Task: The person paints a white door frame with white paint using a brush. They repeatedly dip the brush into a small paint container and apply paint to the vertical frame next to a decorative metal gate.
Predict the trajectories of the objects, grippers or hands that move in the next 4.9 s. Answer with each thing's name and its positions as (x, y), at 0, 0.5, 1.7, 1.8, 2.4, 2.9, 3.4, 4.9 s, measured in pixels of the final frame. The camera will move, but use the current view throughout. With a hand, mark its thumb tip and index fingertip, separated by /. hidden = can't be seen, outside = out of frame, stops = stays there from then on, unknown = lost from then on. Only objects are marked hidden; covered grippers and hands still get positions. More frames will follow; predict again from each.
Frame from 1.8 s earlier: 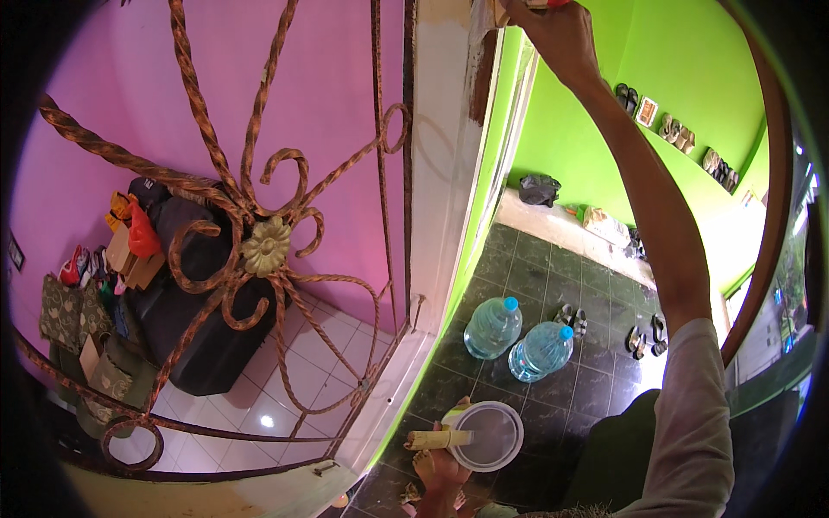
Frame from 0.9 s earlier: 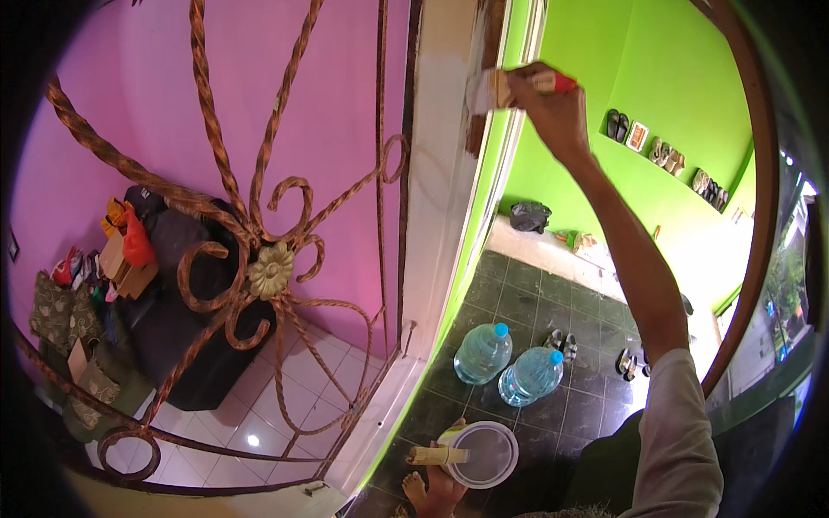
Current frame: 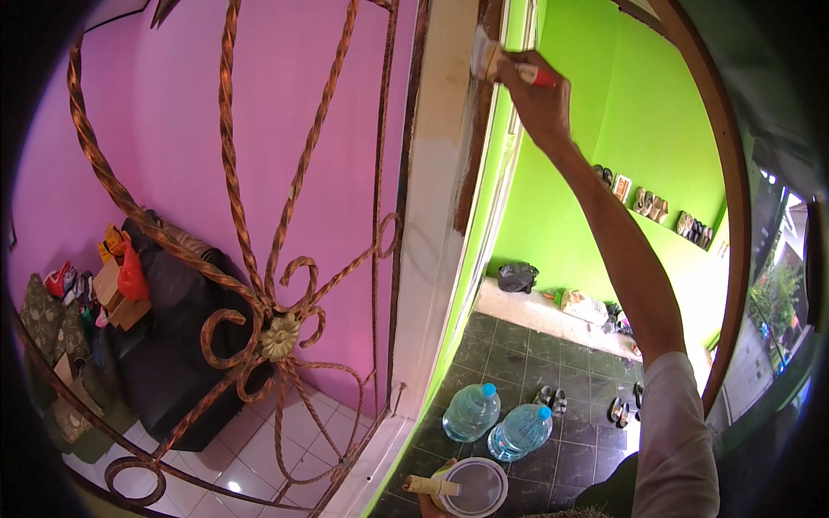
wooden paintbrush with red-tipped handle: (510, 67) (521, 19) outside outside outside (514, 77) (493, 186) outside
small yellow paint can with stir stick: (471, 488) (471, 485) (465, 456) (465, 456) (461, 447) (466, 456) (470, 469) hidden
left hand: (424, 484)/(443, 463) (421, 460)/(442, 444) (414, 434)/(442, 421) (414, 433)/(442, 420) (412, 430)/(444, 418) (412, 444)/(448, 431) (410, 459)/(451, 448) unknown
right hand: (498, 61)/(500, 61) (518, 13)/(521, 19) outside outside outside (507, 73)/(506, 67) (488, 178)/(491, 169) outside

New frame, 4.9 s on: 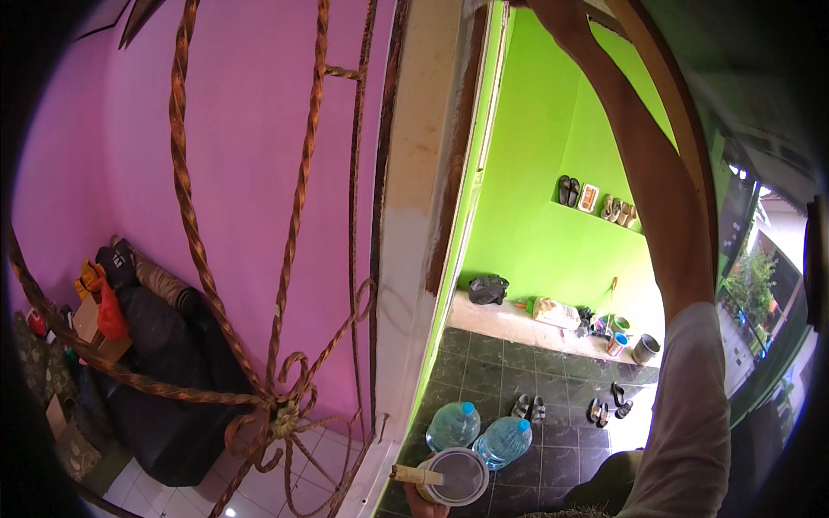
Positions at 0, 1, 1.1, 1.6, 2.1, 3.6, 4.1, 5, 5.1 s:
wooden paintbrush with red-tipped handle: (499, 3) (451, 300) (444, 318) (494, 352) (497, 393) (493, 432) (491, 433) (474, 265) (467, 274)
small yellow paint can with stir stick: hidden (458, 484) (457, 486) (459, 493) (452, 482) (449, 462) (448, 457) (441, 468) (441, 470)
right hand: outside (450, 309)/(445, 286) (445, 329)/(440, 307) (505, 347)/(503, 344) (531, 374)/(514, 386) (503, 415)/(501, 416) (514, 415)/(504, 420) (475, 275)/(471, 256) (468, 286)/(463, 268)

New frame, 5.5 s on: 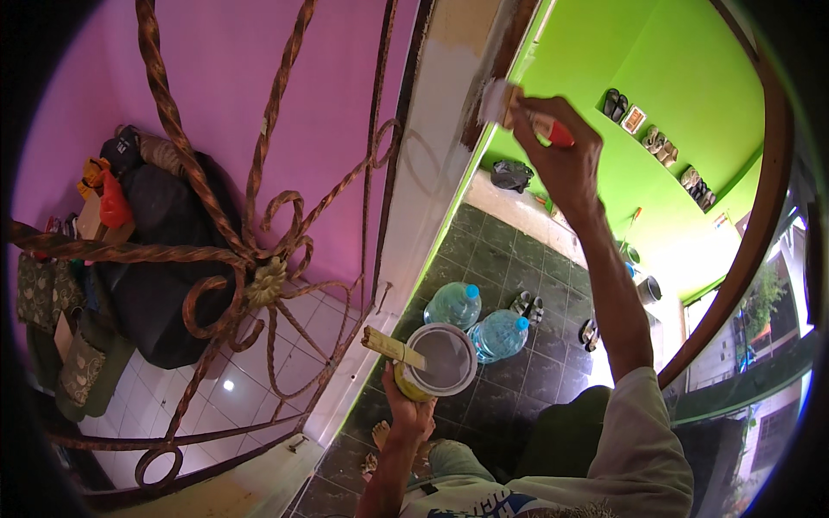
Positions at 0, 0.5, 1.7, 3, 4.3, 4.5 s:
wooden paintbrush with red-tipped handle: (523, 113) (482, 188) (493, 165) (489, 185) (518, 121) (505, 168)
right hand: (517, 116)/(520, 104) (481, 197)/(482, 186) (486, 176)/(483, 159) (484, 198)/(483, 179) (512, 139)/(514, 117) (492, 162)/(495, 152)

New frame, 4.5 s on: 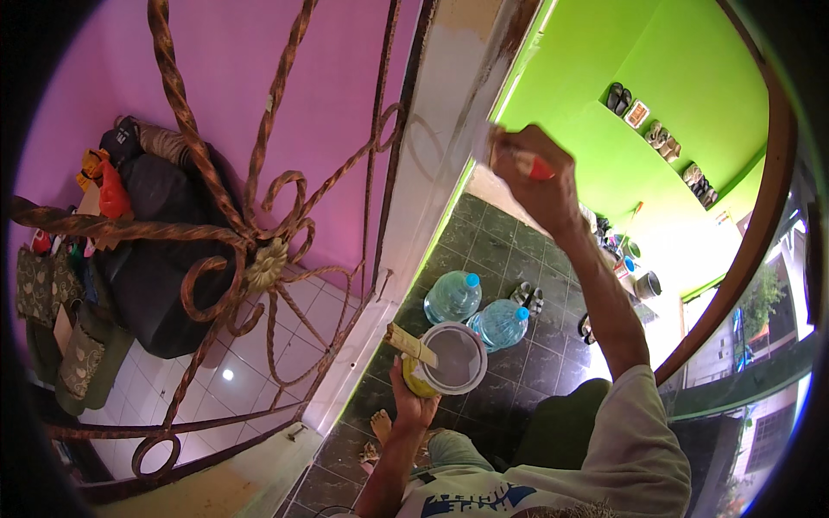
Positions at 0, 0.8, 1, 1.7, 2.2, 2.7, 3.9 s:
wooden paintbrush with red-tipped handle: (510, 153) (511, 123) (531, 59) (528, 92) (488, 145) (522, 91) (503, 163)
small yellow paint can with stir stick: (447, 360) (448, 362) (448, 360) (448, 362) (449, 364) (448, 367) (429, 384)
left hand: (394, 359)/(421, 343) (394, 360)/(423, 345) (393, 358)/(422, 342) (395, 359)/(423, 345) (396, 362)/(424, 347) (396, 363)/(424, 346) (383, 373)/(412, 355)
right hand: (497, 146)/(500, 136) (493, 120)/(495, 106) (517, 60)/(519, 42) (511, 97)/(513, 82) (487, 160)/(481, 142) (503, 103)/(510, 82) (491, 163)/(492, 147)

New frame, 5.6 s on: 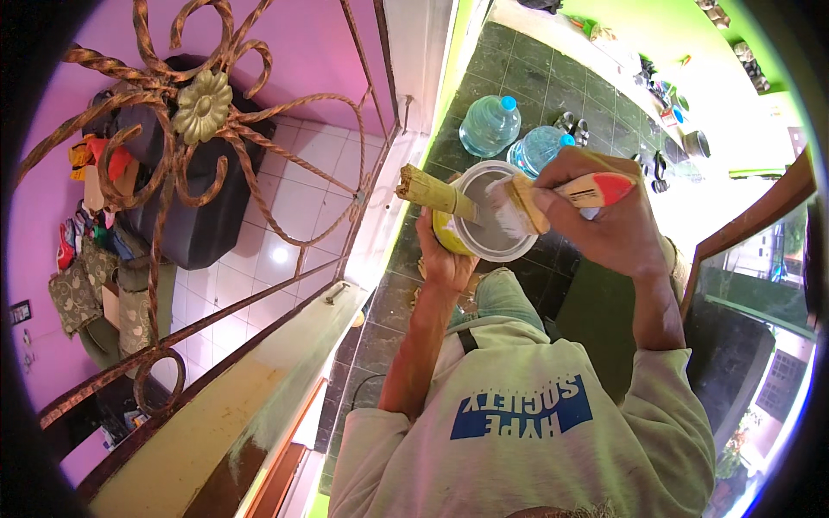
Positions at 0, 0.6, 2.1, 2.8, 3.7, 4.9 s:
wooden paintbrush with red-tipped handle: (554, 198) (546, 200) outside hidden hidden hidden
small yellow paint can with stir stick: (488, 212) (492, 212) (481, 158) (483, 187) stops
left hand: (420, 205)/(452, 180) (420, 205)/(455, 184) (411, 172)/(445, 145) (418, 194)/(455, 174) stops
right hand: (540, 191)/(548, 188) (530, 198)/(534, 188) outside unknown

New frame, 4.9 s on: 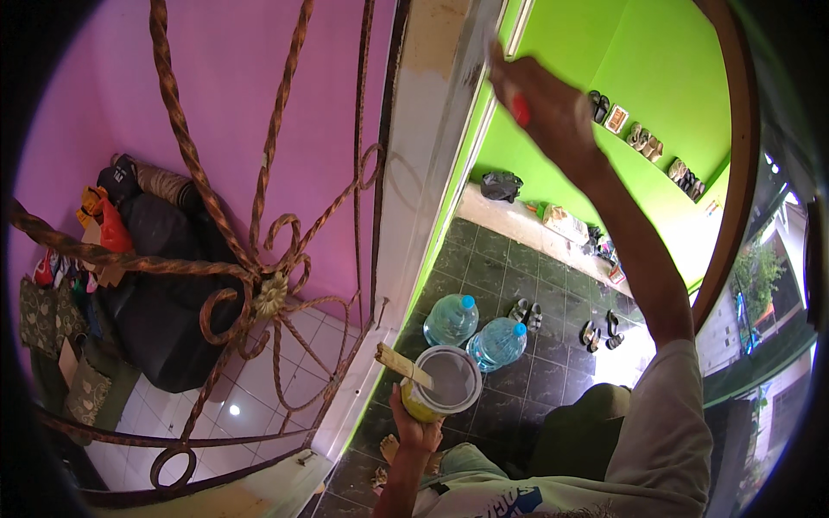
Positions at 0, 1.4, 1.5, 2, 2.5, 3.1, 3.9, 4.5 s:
wooden paintbrush with red-tipped handle: (504, 75) outside outside outside (538, 19) outside outside outside
right hand: (504, 86)/(498, 71) outside outside outside (530, 19)/(536, 8) outside outside outside

